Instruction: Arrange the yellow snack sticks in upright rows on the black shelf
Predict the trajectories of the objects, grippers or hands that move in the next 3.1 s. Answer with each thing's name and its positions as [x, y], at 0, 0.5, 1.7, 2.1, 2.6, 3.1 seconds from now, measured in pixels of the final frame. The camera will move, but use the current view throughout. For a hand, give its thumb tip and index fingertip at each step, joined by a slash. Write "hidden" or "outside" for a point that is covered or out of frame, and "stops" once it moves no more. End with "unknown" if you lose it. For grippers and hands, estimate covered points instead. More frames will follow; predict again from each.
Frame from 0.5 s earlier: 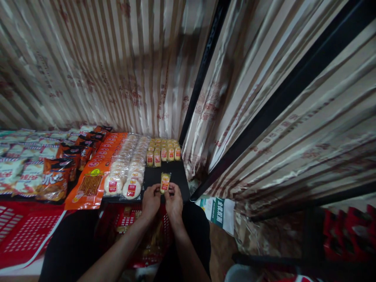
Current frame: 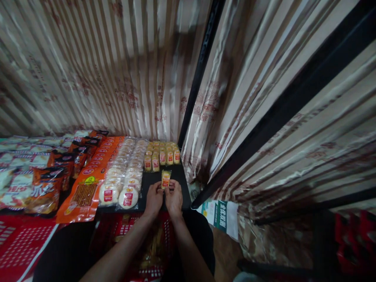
yellow snack stick packet with red label: [166, 179] [166, 170] [163, 163] stops
left hand: [161, 190]/[164, 184] [164, 183]/[164, 173] [161, 173]/[164, 170] [160, 174]/[162, 169] [160, 174]/[162, 169] [160, 176]/[162, 172]
right hand: [168, 188]/[169, 182] [169, 175]/[169, 171] [168, 170]/[167, 165] [168, 171]/[164, 166] stops

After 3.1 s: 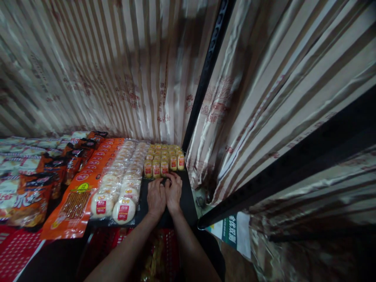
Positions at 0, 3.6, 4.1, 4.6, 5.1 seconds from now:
left hand: [160, 185]/[163, 180] [140, 245]/[144, 241] [137, 261]/[142, 251] unknown
right hand: [169, 181]/[166, 175] [147, 239]/[143, 239] [150, 242]/[145, 235] [147, 240]/[146, 231] [150, 244]/[151, 233]

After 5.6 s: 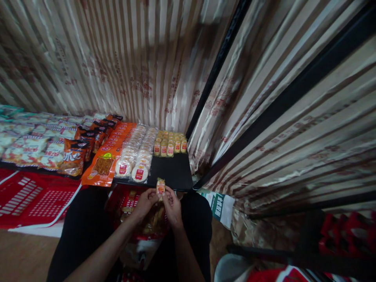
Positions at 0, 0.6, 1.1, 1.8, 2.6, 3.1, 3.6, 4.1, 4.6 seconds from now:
yellow snack stick packet with red label: [160, 188] [165, 181] [170, 170] [177, 160] [181, 151] [180, 149] stops
left hand: [161, 195]/[160, 193] [163, 188]/[162, 186] [165, 174]/[167, 172] [174, 166]/[176, 163] [180, 156]/[179, 154] stops
right hand: [164, 193]/[164, 187] [167, 188]/[168, 182] [173, 175]/[172, 171] [180, 166]/[181, 161] [183, 157]/[183, 155] [181, 156]/[181, 154] stops

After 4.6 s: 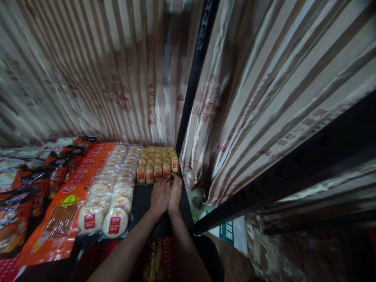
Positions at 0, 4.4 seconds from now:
left hand: [167, 184]/[170, 180] [120, 263]/[119, 263]
right hand: [171, 184]/[171, 174] outside/[126, 281]

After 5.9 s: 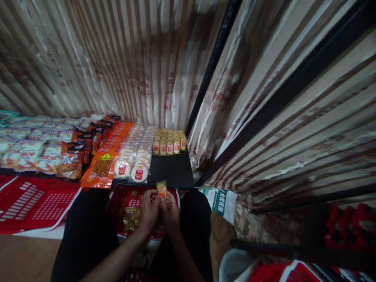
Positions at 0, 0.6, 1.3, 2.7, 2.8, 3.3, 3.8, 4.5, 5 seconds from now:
yellow snack stick packet with red label: [162, 190] [166, 181] [173, 162] [186, 148] stops
left hand: [157, 197]/[157, 194] [162, 186]/[163, 183] [168, 168]/[171, 164] [184, 153]/[184, 151] [184, 152]/[185, 151] [182, 153]/[182, 151] [182, 153]/[184, 152] stops
right hand: [163, 198]/[164, 191] [168, 188]/[168, 183] [176, 169]/[174, 164] [185, 156]/[190, 150] [185, 156]/[189, 149] [185, 157]/[187, 149] [184, 156]/[186, 149] stops

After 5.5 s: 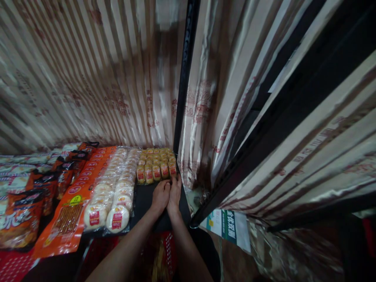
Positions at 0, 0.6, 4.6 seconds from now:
left hand: [167, 184]/[171, 181] [163, 216]/[169, 213] [123, 274]/[122, 279]
right hand: [171, 184]/[170, 174] [166, 214]/[158, 206] outside/[118, 277]

